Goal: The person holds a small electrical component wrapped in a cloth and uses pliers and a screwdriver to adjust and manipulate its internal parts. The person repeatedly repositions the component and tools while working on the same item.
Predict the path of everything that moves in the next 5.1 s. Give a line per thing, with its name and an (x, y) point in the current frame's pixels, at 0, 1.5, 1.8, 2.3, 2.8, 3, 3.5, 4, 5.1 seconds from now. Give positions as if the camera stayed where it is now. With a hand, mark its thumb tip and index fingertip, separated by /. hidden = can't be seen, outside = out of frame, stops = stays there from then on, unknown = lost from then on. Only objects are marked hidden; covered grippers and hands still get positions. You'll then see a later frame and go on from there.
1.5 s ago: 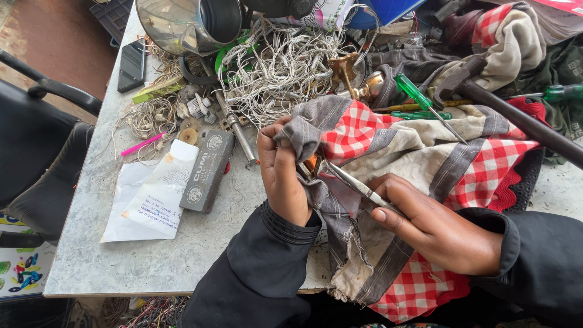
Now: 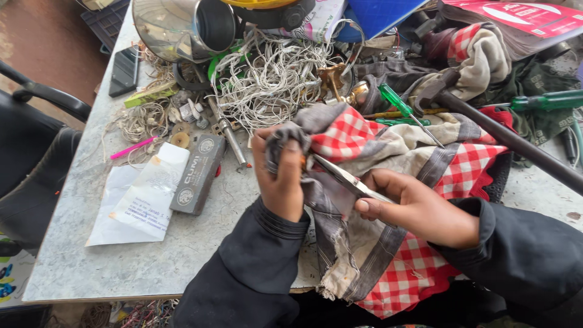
metal needle-nose pliers: (357, 184) (365, 169) (363, 180) (362, 198) (365, 183) (368, 185) (371, 209) (361, 192) (349, 172)
red checked and grey cloth: (405, 187) (395, 198) (396, 199) (400, 185) (395, 196) (395, 197) (402, 194) (405, 185) (398, 182)
small electrical component with copper coil: (304, 161) (314, 167) (314, 169) (312, 176) (321, 176) (326, 182) (324, 189) (312, 169) (298, 155)
left hand: (294, 144)/(290, 134) (301, 134)/(306, 126) (304, 134)/(312, 130) (306, 141)/(319, 138) (308, 151)/(312, 144) (313, 162)/(318, 154) (321, 161)/(329, 144) (297, 136)/(311, 129) (282, 123)/(300, 115)
right hand: (362, 206)/(358, 202) (381, 181)/(385, 166) (375, 195)/(381, 181) (367, 233)/(360, 229) (377, 201)/(376, 180) (380, 202)/(373, 174) (374, 243)/(367, 245) (369, 223)/(352, 197) (386, 214)/(367, 190)

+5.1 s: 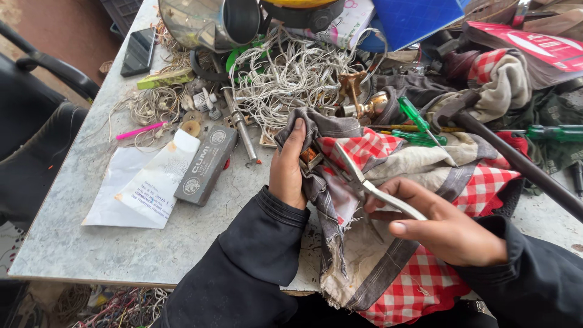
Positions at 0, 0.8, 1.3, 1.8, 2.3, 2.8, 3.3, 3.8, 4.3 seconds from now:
metal needle-nose pliers: (359, 180) (356, 180) (351, 174) (354, 169) (350, 174) (351, 169) (356, 183) (367, 185) (370, 192)
red checked and grey cloth: (408, 196) (407, 197) (405, 195) (405, 198) (404, 194) (400, 188) (400, 184) (404, 197) (406, 198)
small electrical component with copper coil: (310, 158) (306, 157) (299, 152) (301, 148) (299, 149) (301, 145) (306, 146) (318, 160) (322, 168)
left hand: (298, 124)/(316, 118) (290, 121)/(307, 115) (278, 117)/(299, 111) (281, 117)/(295, 109) (279, 112)/(300, 109) (279, 109)/(305, 105) (295, 112)/(308, 107) (310, 125)/(324, 121) (316, 136)/(328, 136)
right hand: (394, 226)/(375, 201) (407, 208)/(375, 194) (417, 201)/(366, 185) (410, 183)/(372, 175) (404, 201)/(365, 187) (417, 197)/(368, 182) (383, 239)/(368, 188) (385, 215)/(381, 188) (376, 219)/(381, 201)

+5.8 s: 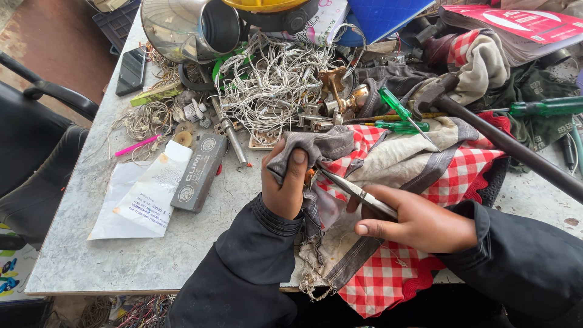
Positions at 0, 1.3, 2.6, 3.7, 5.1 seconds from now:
metal needle-nose pliers: (358, 192) (367, 185) (361, 196) (356, 214) (358, 211)
small electrical component with copper coil: (311, 174) hidden (293, 153) (317, 172) (313, 169)
left hand: (301, 153)/(313, 147) (322, 148)/(323, 139) (265, 122)/(306, 115) (282, 153)/(304, 137) (283, 148)/(328, 132)
right hand: (361, 227)/(354, 200) (379, 208)/(379, 191) (377, 220)/(358, 206) (372, 225)/(347, 222) (369, 227)/(369, 230)

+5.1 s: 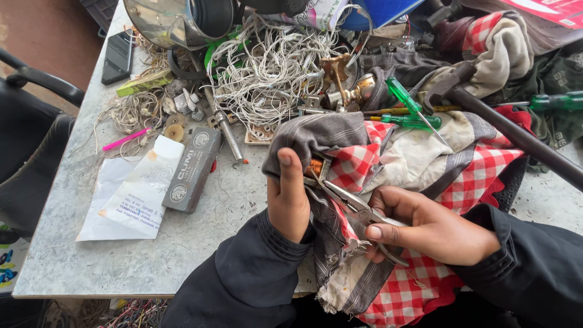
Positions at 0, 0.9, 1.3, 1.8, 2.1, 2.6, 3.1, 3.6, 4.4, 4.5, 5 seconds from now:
metal needle-nose pliers: (362, 210) (366, 224) (369, 236) (368, 244) (377, 227) (364, 201) (366, 204) (362, 204) (365, 196) (366, 196) (375, 194)
red checked and grey cloth: (408, 190) (411, 197) (414, 200) (417, 200) (413, 199) (403, 191) (410, 192) (408, 189) (411, 192) stops
small electrical component with copper coil: (315, 169) (337, 187) (342, 216) (356, 227) (349, 205) (325, 162) (327, 167) (325, 163) (336, 169) (338, 168) hidden
left hand: (282, 147)/(331, 127) (310, 177)/(335, 153) (320, 177)/(357, 176) (355, 192)/(375, 167) (314, 161)/(382, 172) (295, 137)/(344, 119) (315, 162)/(323, 124) (310, 158)/(316, 125) (325, 167)/(316, 129) (327, 182)/(323, 134) (305, 215)/(343, 151)
right hand: (374, 227)/(373, 229) (371, 244)/(368, 264) (368, 259)/(369, 255) (387, 259)/(363, 223) (382, 249)/(385, 247) (381, 219)/(377, 218) (375, 225)/(362, 218) (374, 225)/(354, 213) (375, 218)/(354, 204) (377, 217)/(354, 202) (377, 212)/(366, 181)

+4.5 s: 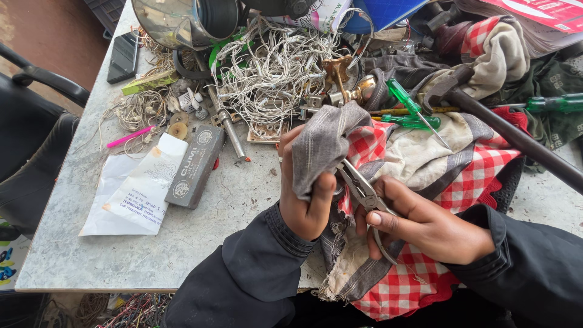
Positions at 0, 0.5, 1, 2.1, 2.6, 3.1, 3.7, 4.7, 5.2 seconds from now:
metal needle-nose pliers: (366, 195) (375, 194) (374, 206) (364, 194) (365, 197) (365, 188) (369, 182) (381, 171) (379, 159)
small electrical component with copper coil: (339, 166) hidden hidden (311, 156) (318, 160) hidden hidden hidden hidden
left hand: (328, 178)/(325, 132) (307, 209)/(344, 149) (335, 142)/(353, 144) (271, 128)/(327, 114) (271, 136)/(321, 114) (297, 161)/(310, 133) (308, 153)/(320, 131) (330, 158)/(327, 130) (336, 158)/(333, 138)
right hand: (377, 215)/(354, 201) (377, 211)/(366, 181) (377, 224)/(379, 216) (384, 209)/(370, 191) (385, 213)/(370, 193) (386, 206)/(373, 184) (382, 200)/(376, 175) (391, 196)/(400, 157) (387, 182)/(392, 152)

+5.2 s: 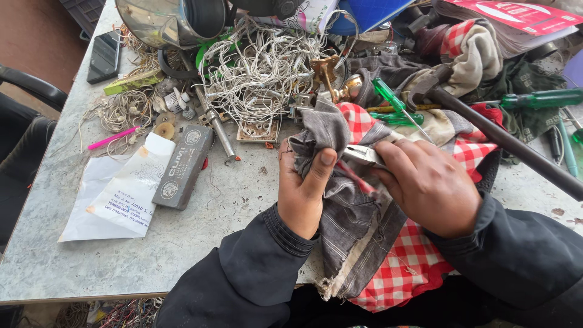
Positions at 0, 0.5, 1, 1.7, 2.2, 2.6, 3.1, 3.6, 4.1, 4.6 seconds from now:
metal needle-nose pliers: (366, 156) (360, 173) (357, 182) (355, 210) (355, 196) (357, 189) (356, 192) (356, 203) (364, 175) (359, 172)
small electrical component with copper coil: hidden (324, 159) (316, 165) (314, 191) (317, 172) (319, 164) (322, 161) (325, 158) (328, 156) (316, 152)
left hand: (326, 154)/(322, 135) (298, 140)/(327, 129) (285, 133)/(333, 139) (299, 160)/(328, 173) (289, 135)/(339, 142) (259, 118)/(291, 122) (320, 144)/(340, 149) (315, 146)/(348, 148) (300, 125)/(342, 138) (280, 129)/(327, 126)
right hand: (375, 178)/(378, 149) (373, 186)/(376, 205) (375, 192)/(371, 220) (381, 215)/(377, 249) (366, 210)/(361, 210) (365, 205)/(365, 208) (364, 209)/(365, 201) (371, 219)/(375, 192) (378, 194)/(381, 164) (370, 198)/(382, 192)

